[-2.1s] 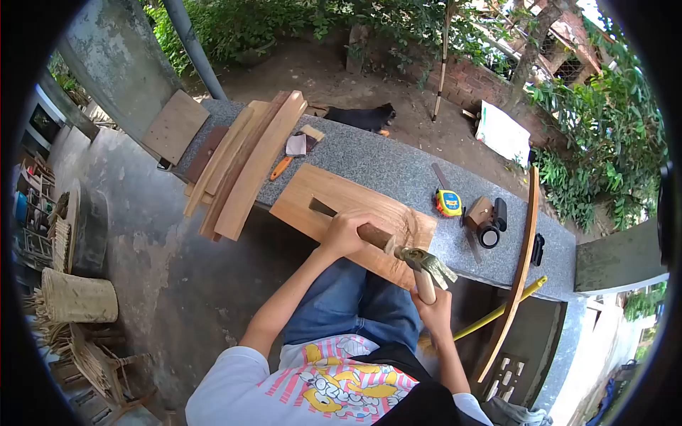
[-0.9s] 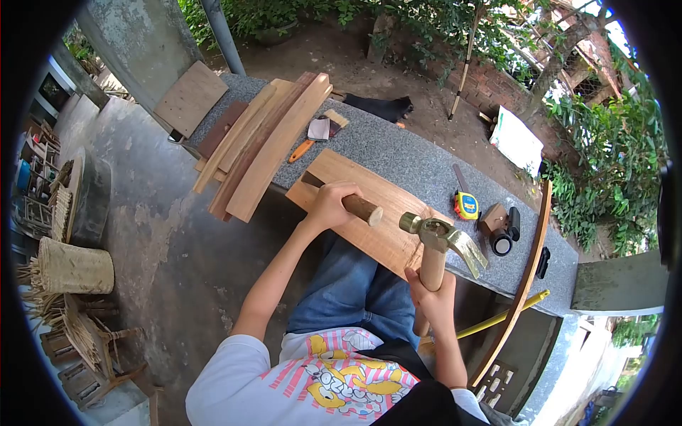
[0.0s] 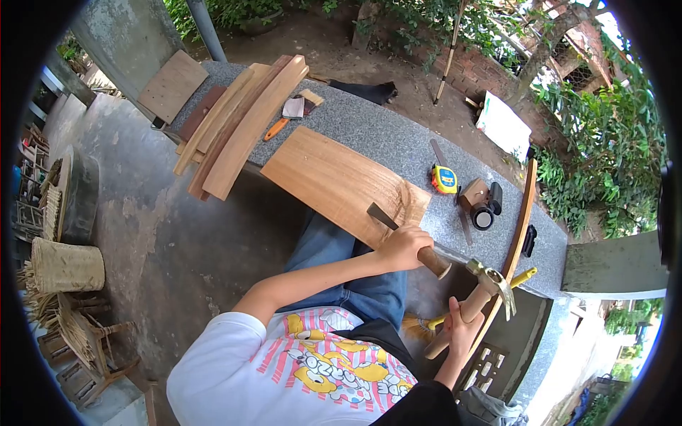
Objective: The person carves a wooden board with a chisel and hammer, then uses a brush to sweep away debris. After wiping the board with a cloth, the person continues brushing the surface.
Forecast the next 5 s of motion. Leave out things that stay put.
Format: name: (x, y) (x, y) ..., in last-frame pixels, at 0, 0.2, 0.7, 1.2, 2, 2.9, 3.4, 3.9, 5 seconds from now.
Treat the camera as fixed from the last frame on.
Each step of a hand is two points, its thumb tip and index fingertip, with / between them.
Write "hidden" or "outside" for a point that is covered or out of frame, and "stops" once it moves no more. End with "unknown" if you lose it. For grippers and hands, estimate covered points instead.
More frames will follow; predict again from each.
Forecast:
wood-handled chisel: (410, 243) (412, 239) (404, 235) (392, 224) (371, 206) (349, 190) (339, 182) (350, 183) (342, 174)
claw hammer: (470, 307) (478, 321) (468, 314) (454, 302) (449, 295) (442, 275) (437, 262) (439, 262) (419, 239)
left hand: (425, 258)/(428, 250) (429, 253)/(431, 244) (424, 252)/(420, 243) (409, 240)/(409, 233) (389, 220)/(387, 211) (366, 202)/(362, 194) (354, 196)/(355, 183) (369, 192)/(364, 186) (363, 182)/(357, 174)
right hand: (452, 299)/(451, 310) (465, 305)/(462, 315) (449, 298)/(451, 307) (433, 292)/(436, 297) (429, 286)/(432, 285) (419, 265)/(424, 274) (413, 256)/(420, 267) (419, 259)/(423, 272) (399, 242)/(407, 252)

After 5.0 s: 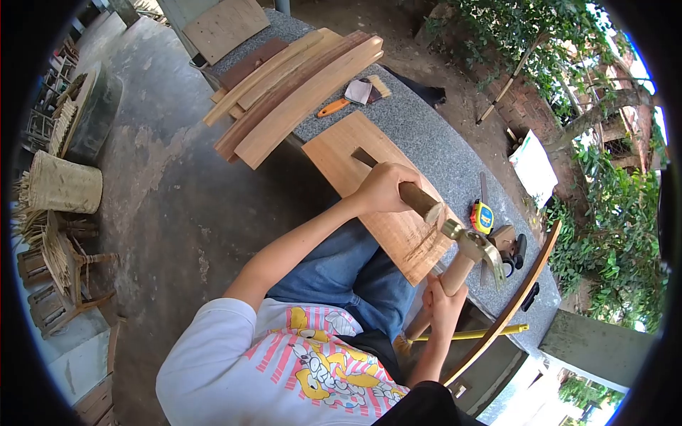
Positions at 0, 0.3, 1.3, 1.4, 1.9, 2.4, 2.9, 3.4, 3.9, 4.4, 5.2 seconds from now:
wood-handled chisel: (397, 186) (397, 184) (387, 184) (389, 182) (389, 185) (347, 241) (352, 236) (347, 231) (346, 231) (408, 243) (406, 233)
claw hammer: (452, 278) (441, 274) (434, 282) (450, 293) (451, 300) (447, 326) (464, 240) (458, 194) stops
left hand: (416, 203)/(413, 192) (417, 203)/(417, 190) (403, 201)/(404, 187) (405, 203)/(406, 191) (407, 202)/(407, 190) (362, 254)/(388, 231) (362, 241)/(375, 213) (372, 239)/(371, 212) (365, 246)/(378, 231) (415, 268)/(424, 266) (304, 149)/(312, 151)
right hand: (431, 275)/(436, 287) (426, 270)/(430, 282) (417, 284)/(421, 299) (431, 288)/(431, 304) (434, 296)/(435, 311) (443, 320)/(438, 332) (455, 228)/(472, 219) (448, 180)/(462, 176) (453, 185)/(467, 175) (419, 283)/(443, 256) (438, 255)/(424, 260)

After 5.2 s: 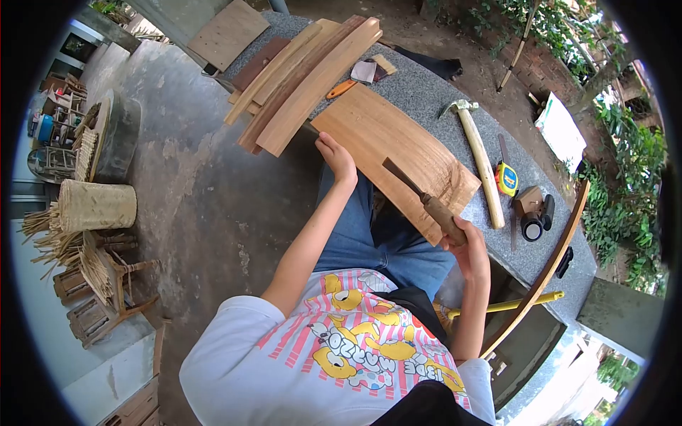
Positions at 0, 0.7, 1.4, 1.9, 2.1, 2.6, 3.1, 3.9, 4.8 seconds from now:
wood-handled chisel: (425, 198) (412, 179) (409, 176) (406, 180) (398, 165) (396, 160) (389, 162) (382, 154) (385, 161)
left hand: (320, 132)/(330, 133) (344, 131)/(330, 137) stops
right hand: (459, 217)/(447, 224) (440, 189)/(438, 194) (420, 199)/(416, 174) (416, 201)/(412, 178) (408, 187)/(405, 164) (407, 184)/(403, 160) (396, 180)/(395, 157) (389, 175)/(388, 152) (391, 183)/(391, 159)

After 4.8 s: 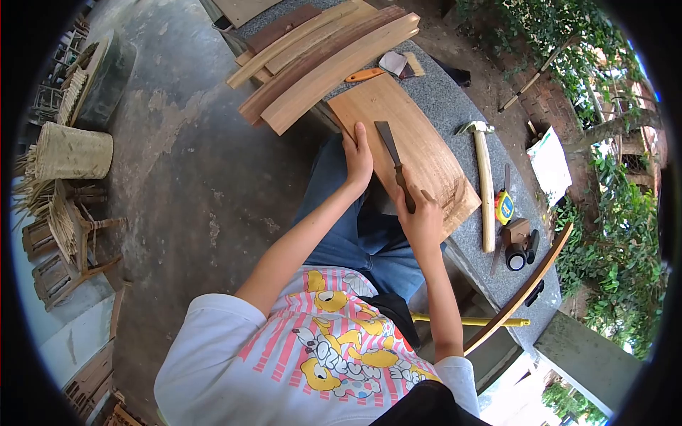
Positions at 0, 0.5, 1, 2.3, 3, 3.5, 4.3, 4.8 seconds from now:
wood-handled chisel: (399, 167) (387, 164) (381, 143) (376, 134) (379, 150) (385, 152) (392, 146) (397, 157)
right hand: (400, 191)/(406, 167) (389, 184)/(395, 162) (384, 165)/(389, 144) (377, 156)/(384, 134) (381, 171)/(386, 149) (385, 174)/(391, 152) (392, 168)/(400, 146) (399, 179)/(405, 158)

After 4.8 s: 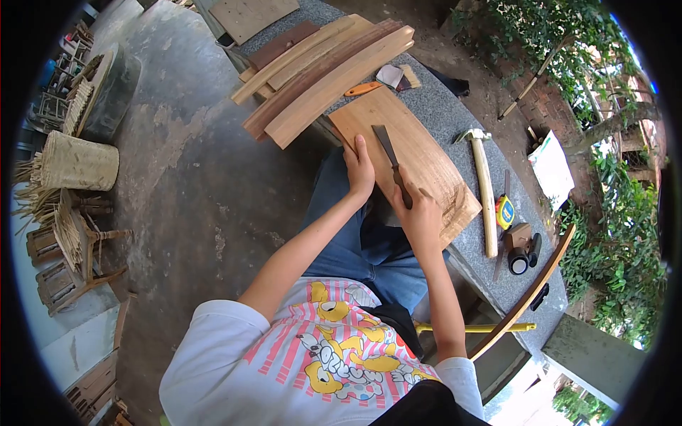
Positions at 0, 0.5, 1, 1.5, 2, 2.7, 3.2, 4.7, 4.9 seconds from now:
wood-handled chisel: (395, 167) (394, 164) (391, 160) (386, 144) (384, 141) (406, 165) (400, 152) (394, 154) (388, 148)
right hand: (398, 188)/(403, 167) (396, 186)/(401, 164) (393, 180)/(399, 159) (390, 169)/(396, 148) (387, 164)/(393, 144) (408, 186)/(412, 163) (403, 174)/(406, 152) (397, 177)/(402, 155) (391, 171)/(396, 151)

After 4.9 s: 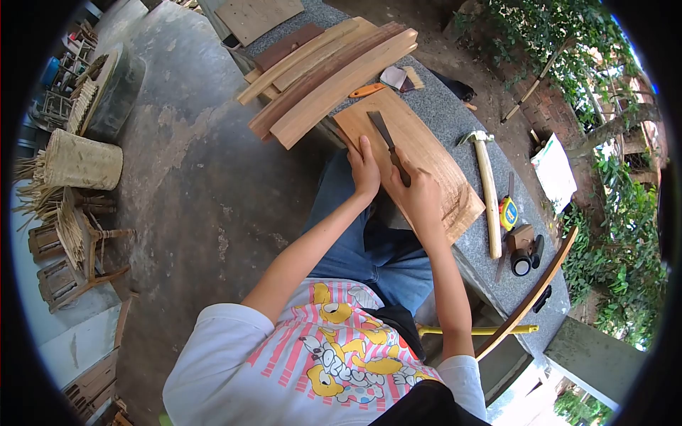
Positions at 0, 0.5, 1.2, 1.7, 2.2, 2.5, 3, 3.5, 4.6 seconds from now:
wood-handled chisel: (392, 149) (393, 154) (417, 183) (413, 175) (408, 162) (401, 145) (399, 142) (401, 147) (423, 164)
right hand: (395, 171)/(400, 152) (397, 175)/(401, 154) (417, 204)/(423, 182) (418, 197)/(421, 175) (410, 184)/(414, 163) (406, 167)/(410, 147) (402, 165)/(406, 144) (404, 171)/(408, 151) (426, 185)/(430, 165)

